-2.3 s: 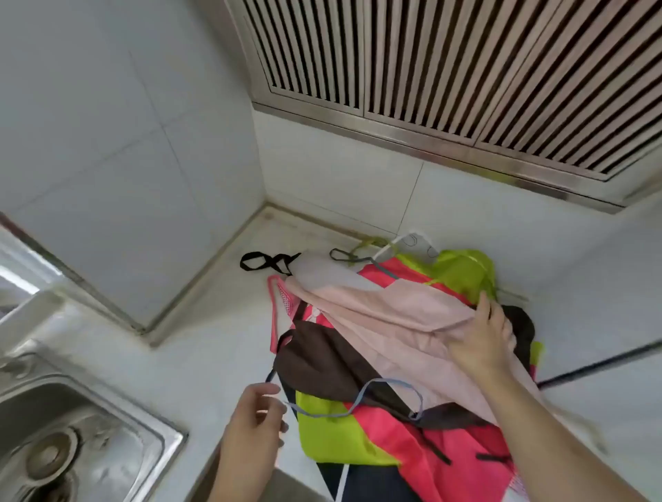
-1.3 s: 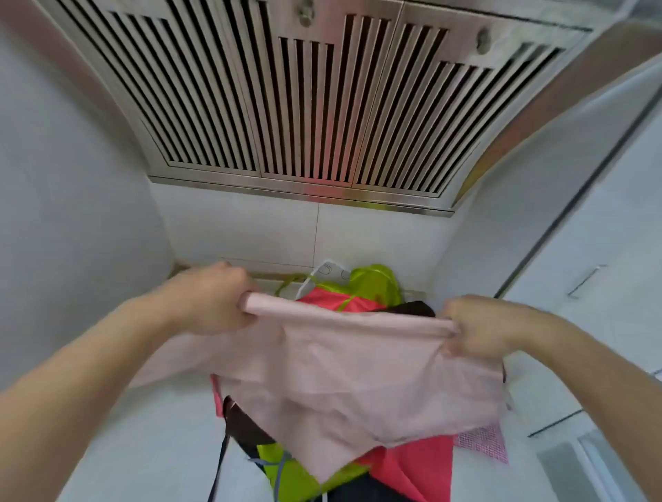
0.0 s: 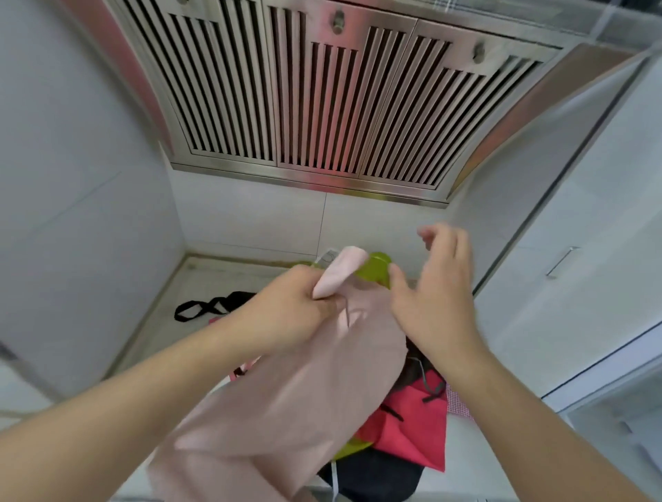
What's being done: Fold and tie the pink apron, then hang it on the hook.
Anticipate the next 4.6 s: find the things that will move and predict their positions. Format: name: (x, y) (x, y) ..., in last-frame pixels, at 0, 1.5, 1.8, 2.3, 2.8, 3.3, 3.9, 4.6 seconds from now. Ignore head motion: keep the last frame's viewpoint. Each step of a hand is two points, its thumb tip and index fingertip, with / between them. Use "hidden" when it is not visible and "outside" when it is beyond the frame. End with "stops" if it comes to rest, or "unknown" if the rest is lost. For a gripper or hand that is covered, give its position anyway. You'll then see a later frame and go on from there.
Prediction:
pale pink apron with blue-gray straps: (295, 398) (254, 352) (267, 324) (224, 342) (275, 340) (328, 340) (343, 334) (371, 357)
left hand: (338, 300)/(343, 315) (315, 214)/(329, 229) (276, 198)/(296, 191) (269, 230)/(322, 216) (272, 221)/(306, 197) (281, 218)/(272, 238) (201, 205)/(199, 213) (295, 319)/(273, 325)
right hand: (391, 269)/(416, 235) (365, 307)/(383, 307) (360, 326)/(348, 289) (327, 303)/(302, 261) (318, 315)/(296, 311) (357, 298)/(387, 278) (470, 288)/(480, 280) (454, 254)/(461, 260)

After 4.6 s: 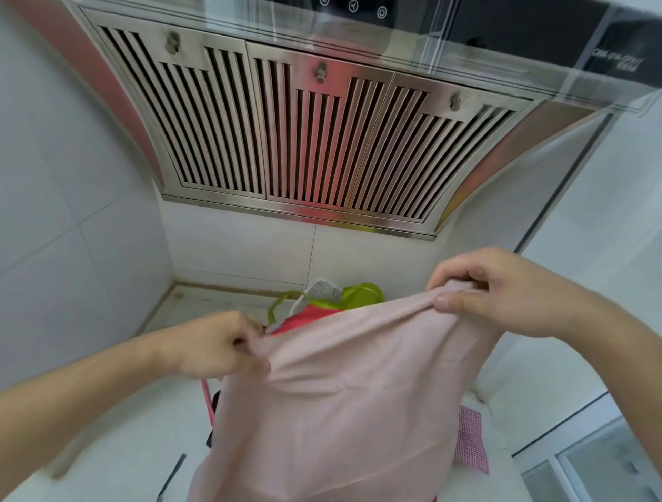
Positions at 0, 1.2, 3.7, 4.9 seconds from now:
pale pink apron with blue-gray straps: (346, 409) (298, 427) (298, 417) (321, 392)
left hand: (271, 363)/(248, 368) (198, 313)/(179, 324) (237, 494)/(238, 462) (205, 402)/(203, 366)
right hand: (431, 300)/(438, 307) (449, 367)/(455, 367) outside/(384, 487) (411, 327)/(411, 334)

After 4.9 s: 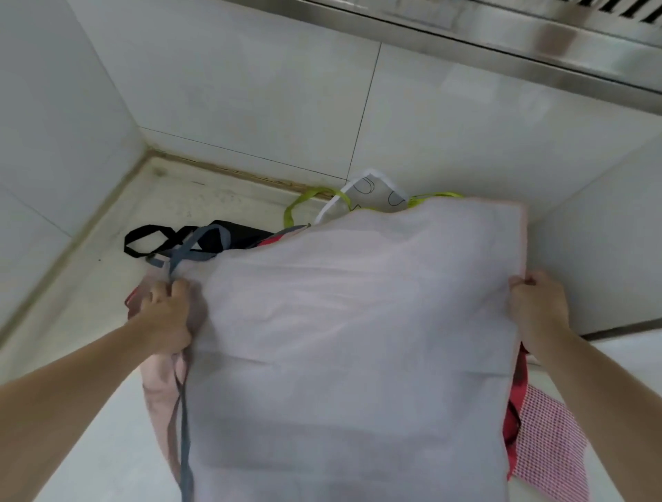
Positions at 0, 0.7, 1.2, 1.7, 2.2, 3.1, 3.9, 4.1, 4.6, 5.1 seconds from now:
pale pink apron with blue-gray straps: (346, 357) (338, 348) (326, 347) (313, 348) (293, 484) (346, 384) (342, 358) (326, 360) (336, 381) (342, 386)
left hand: (180, 339)/(181, 286) (136, 310)/(151, 263) outside/(277, 426) (199, 469)/(209, 471) outside (220, 282)/(199, 297) (239, 387)/(228, 424) (210, 415)/(209, 432) (110, 398)/(113, 410) (180, 389)/(180, 385)
right hand: (518, 280)/(512, 289) (518, 287)/(546, 265) outside/(349, 483) outside outside (551, 337)/(543, 352) (447, 462)/(433, 496) (446, 465)/(455, 470) (525, 479)/outside (468, 492)/(474, 494)

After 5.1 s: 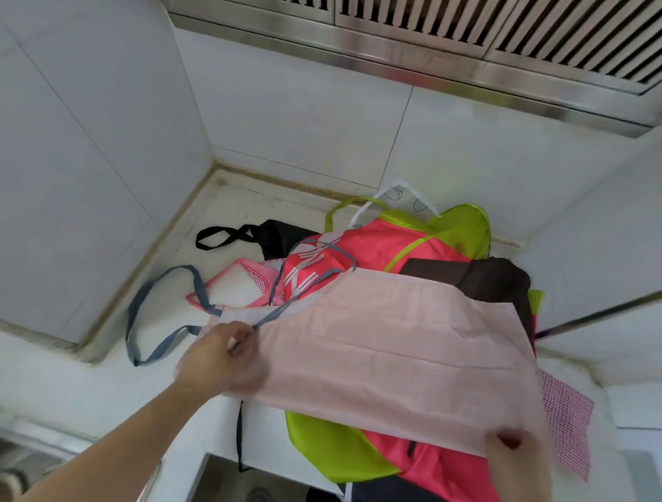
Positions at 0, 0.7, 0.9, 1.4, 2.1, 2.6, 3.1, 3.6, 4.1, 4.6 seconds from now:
pale pink apron with blue-gray straps: (378, 352) (378, 355) (369, 350) (361, 350) (373, 338) (364, 348) (356, 402) (340, 410) (351, 386) (368, 372)
left hand: (253, 345)/(251, 343) (283, 316)/(270, 325) (273, 306)/(269, 316) (265, 250)/(273, 205) (314, 383)/(324, 344) (250, 413)/(281, 361) (233, 438)/(274, 406) (190, 416)/(208, 401) (192, 319)/(200, 317) (253, 323)/(267, 301)
right hand: (483, 445)/(488, 446) (378, 289)/(379, 276) (380, 280)/(381, 279) (384, 280)/(388, 275) (366, 425)/(377, 379) (405, 430)/(393, 415) outside outside/(456, 480) (544, 467)/(549, 481) (536, 397)/(533, 401)

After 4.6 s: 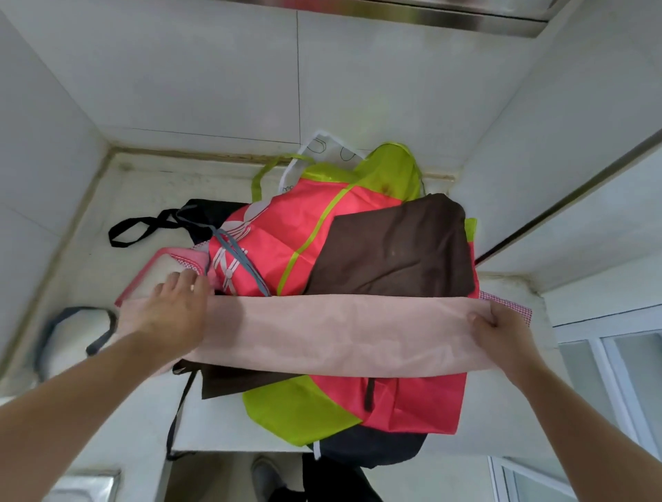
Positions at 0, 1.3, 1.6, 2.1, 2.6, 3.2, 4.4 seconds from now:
pale pink apron with blue-gray straps: (316, 334) (298, 338) (292, 334) (290, 334) (322, 342) (317, 342) (309, 342)
left hand: (185, 313)/(198, 288) (130, 383)/(113, 389) (291, 361)/(285, 351) (309, 376)/(317, 327) (265, 282)/(258, 290) (255, 274)/(251, 274) (313, 375)/(334, 356)
right hand: (476, 318)/(474, 323) (351, 377)/(356, 371) (333, 362)/(328, 359) (459, 367)/(479, 368) (481, 361)/(500, 357) (454, 384)/(456, 368) (474, 375)/(498, 383)

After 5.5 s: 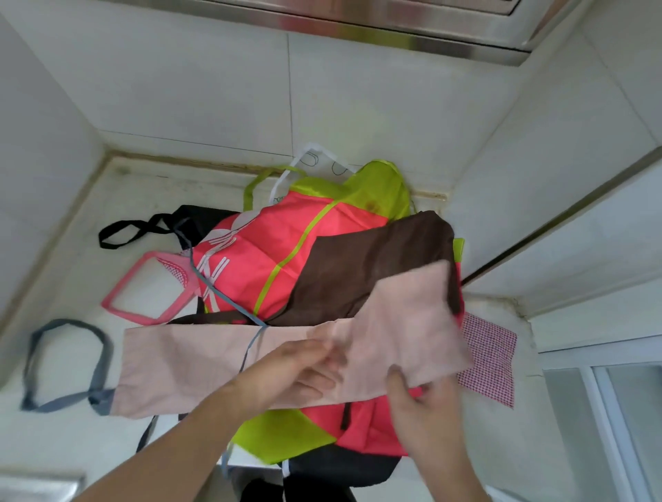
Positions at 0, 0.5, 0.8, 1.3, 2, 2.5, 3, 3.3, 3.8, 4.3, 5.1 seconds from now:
pale pink apron with blue-gray straps: (290, 357) (218, 381) (220, 375) (218, 371) (213, 372) (217, 375) (221, 377) (224, 380) (224, 379) (228, 379) (231, 382)
left hand: (337, 351)/(342, 357) (186, 360)/(189, 369) (157, 352)/(164, 367) (133, 353)/(142, 359) (226, 401)/(222, 353) (220, 406)/(238, 344) (230, 407)/(256, 351) (258, 403)/(257, 344) (259, 406)/(254, 339) (260, 416)/(257, 340) (274, 395)/(263, 338)
right hand: (394, 364)/(390, 344) (301, 422)/(296, 362) (317, 417)/(320, 368) (310, 411)/(314, 375) (287, 384)/(281, 376) (291, 371)/(284, 362) (301, 371)/(299, 368) (330, 362)/(323, 348) (304, 360)/(314, 355) (318, 364)/(328, 354) (321, 391)/(321, 404)

